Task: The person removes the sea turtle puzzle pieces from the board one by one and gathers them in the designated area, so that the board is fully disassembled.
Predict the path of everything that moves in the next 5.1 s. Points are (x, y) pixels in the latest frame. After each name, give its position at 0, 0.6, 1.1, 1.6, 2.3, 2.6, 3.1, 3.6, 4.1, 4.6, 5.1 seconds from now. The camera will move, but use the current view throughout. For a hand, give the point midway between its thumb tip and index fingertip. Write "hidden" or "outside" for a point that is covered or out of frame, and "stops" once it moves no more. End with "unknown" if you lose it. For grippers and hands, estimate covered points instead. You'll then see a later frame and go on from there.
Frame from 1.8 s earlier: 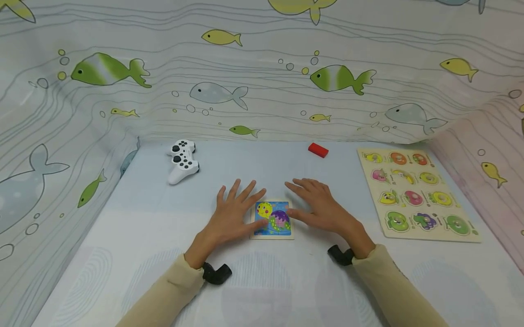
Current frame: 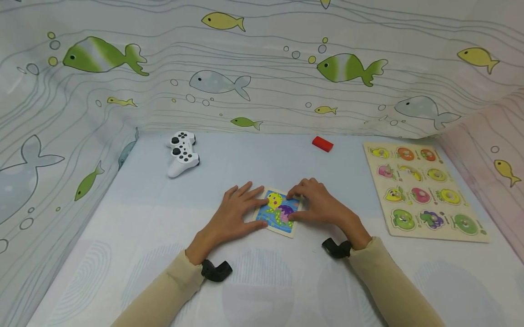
blue and yellow corner jigsaw piece: (273, 197) (273, 197) (273, 197) (273, 194) (270, 194) (271, 194) (270, 194) (270, 193) (267, 190) (267, 169) (266, 168)
right hand: (283, 211) (281, 204) (271, 198) (269, 198) (269, 197) (268, 197) (268, 193) (268, 193) (268, 189) (267, 167) (265, 167)

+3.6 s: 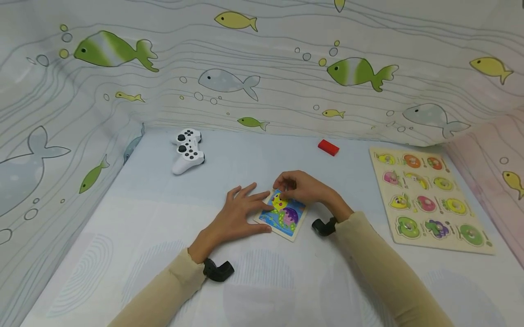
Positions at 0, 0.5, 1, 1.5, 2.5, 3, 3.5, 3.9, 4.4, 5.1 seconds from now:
blue and yellow corner jigsaw piece: (278, 195) (276, 191) (275, 170) (274, 170) (271, 163) (265, 156) stops
right hand: (273, 194) (273, 191) (273, 168) (270, 168) (266, 163) (262, 156) (260, 152) (261, 152) (270, 153) (282, 197)

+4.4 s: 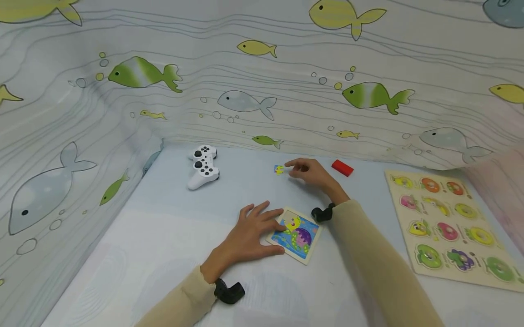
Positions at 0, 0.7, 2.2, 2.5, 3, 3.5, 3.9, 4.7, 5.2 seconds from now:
right hand: (283, 170) (295, 214) (289, 216) (289, 217) (292, 216) (291, 216) (290, 215) (294, 213) (296, 212)

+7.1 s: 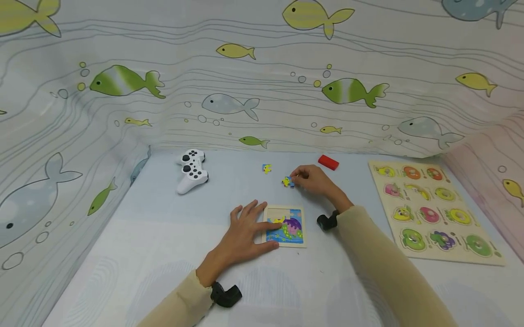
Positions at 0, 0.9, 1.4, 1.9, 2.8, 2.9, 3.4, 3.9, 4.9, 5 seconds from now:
yellow and blue edge jigsaw piece: (287, 182) (286, 180) (284, 174) (282, 169) stops
right hand: (287, 180) (285, 180) (282, 174) (280, 170) (281, 167) (282, 165) (291, 181) (292, 211) (291, 218) (290, 218)

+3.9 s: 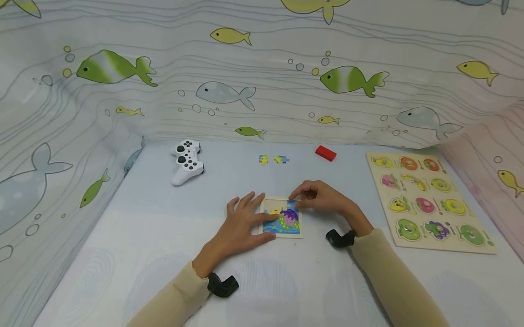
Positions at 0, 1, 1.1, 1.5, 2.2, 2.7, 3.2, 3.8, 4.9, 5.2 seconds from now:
blue and purple corner jigsaw piece: (292, 206) (292, 207) (292, 207) (292, 208) (292, 207) (293, 205) (292, 205) (292, 204) (293, 199) (296, 194)

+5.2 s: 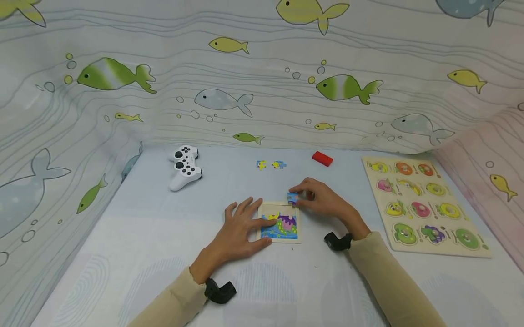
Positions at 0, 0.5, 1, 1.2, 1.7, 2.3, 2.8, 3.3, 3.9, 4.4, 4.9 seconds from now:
blue and purple corner jigsaw piece: (293, 198) (299, 187) (299, 176) (299, 173) (297, 169) (296, 166) stops
right hand: (288, 199) (295, 188) (295, 177) (295, 173) (293, 169) (292, 166) (291, 166) (291, 166) (291, 174) (285, 194) (278, 206)

